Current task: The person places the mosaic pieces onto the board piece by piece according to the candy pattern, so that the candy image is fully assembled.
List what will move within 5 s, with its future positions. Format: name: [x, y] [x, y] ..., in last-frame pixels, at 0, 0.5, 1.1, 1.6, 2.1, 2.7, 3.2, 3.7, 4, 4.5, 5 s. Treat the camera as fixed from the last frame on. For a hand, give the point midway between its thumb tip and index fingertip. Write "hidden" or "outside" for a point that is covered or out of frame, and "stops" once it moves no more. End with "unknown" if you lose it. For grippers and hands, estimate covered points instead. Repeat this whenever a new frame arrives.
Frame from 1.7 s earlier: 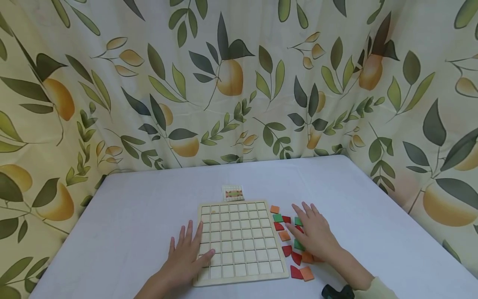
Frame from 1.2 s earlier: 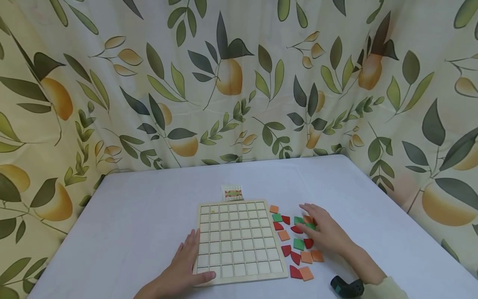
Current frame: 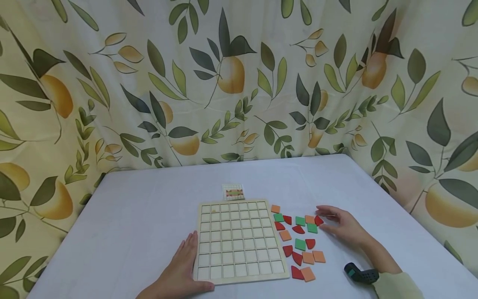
red quarter-circle mosaic piece: [318, 221] [318, 221] [319, 219] [308, 218] [296, 219] [280, 222] [270, 222] stops
right hand: [325, 216] [325, 217] [327, 216] [316, 214] [305, 215] [288, 217] [279, 219] [277, 219] stops

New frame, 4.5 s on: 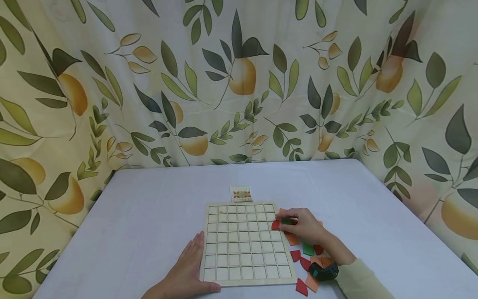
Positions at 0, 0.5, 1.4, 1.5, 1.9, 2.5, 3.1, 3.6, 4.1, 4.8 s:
right hand: [284, 222] [283, 223] [292, 220] [294, 219] [294, 215] [294, 209] stops

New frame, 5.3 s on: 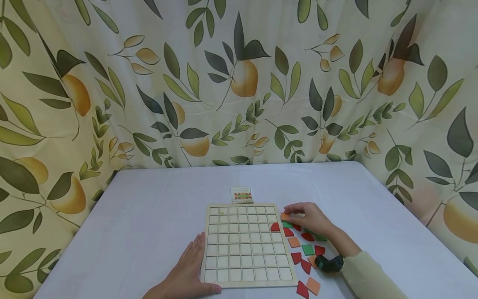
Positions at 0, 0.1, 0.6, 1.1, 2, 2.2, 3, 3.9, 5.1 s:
orange square mosaic piece: [285, 217] [285, 217] [286, 222] [281, 227] [278, 234] stops
right hand: [292, 213] [292, 214] [293, 219] [287, 226] [285, 234] [285, 235] [284, 237] [285, 236] [299, 278]

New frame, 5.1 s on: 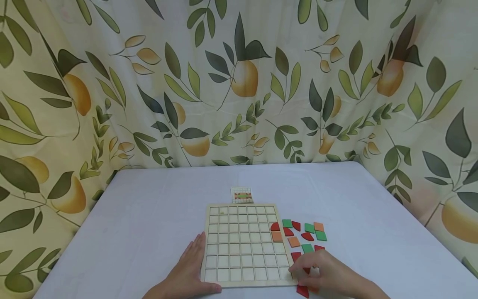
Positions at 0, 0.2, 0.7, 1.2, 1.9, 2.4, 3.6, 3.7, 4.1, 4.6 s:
red quarter-circle mosaic piece: [302, 291] [302, 291] [302, 289] [305, 291] [305, 280] [304, 274] [304, 267] [303, 264] [291, 255] [284, 254]
right hand: [299, 277] [300, 285] [303, 289] [305, 292] [305, 282] [303, 275] [306, 268] [306, 266] [296, 256] [290, 258]

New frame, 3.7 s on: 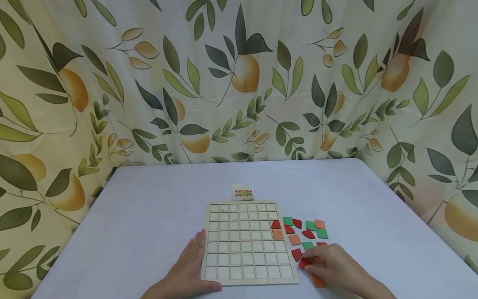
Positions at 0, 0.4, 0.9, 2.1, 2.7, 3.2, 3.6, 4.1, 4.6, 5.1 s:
red quarter-circle mosaic piece: [304, 262] [292, 253] [285, 252] [282, 248] stops
right hand: [308, 264] [297, 255] [292, 257] [292, 253] [291, 251] [290, 250] [289, 249] [289, 248] [289, 248] [297, 233]

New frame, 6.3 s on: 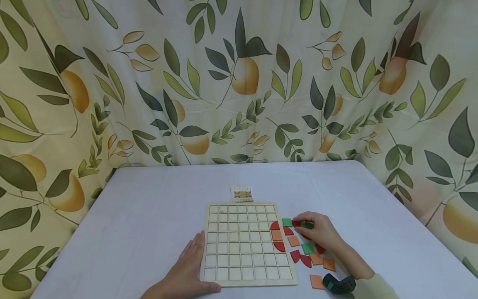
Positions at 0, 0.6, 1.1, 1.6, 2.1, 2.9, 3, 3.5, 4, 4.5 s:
red quarter-circle mosaic piece: [296, 223] [297, 223] [298, 224] [298, 223] [296, 221] [293, 221] [291, 221] [280, 221] [270, 224] [266, 227]
right hand: [302, 223] [303, 222] [304, 222] [303, 221] [301, 220] [299, 220] [297, 220] [286, 220] [277, 224] [272, 227]

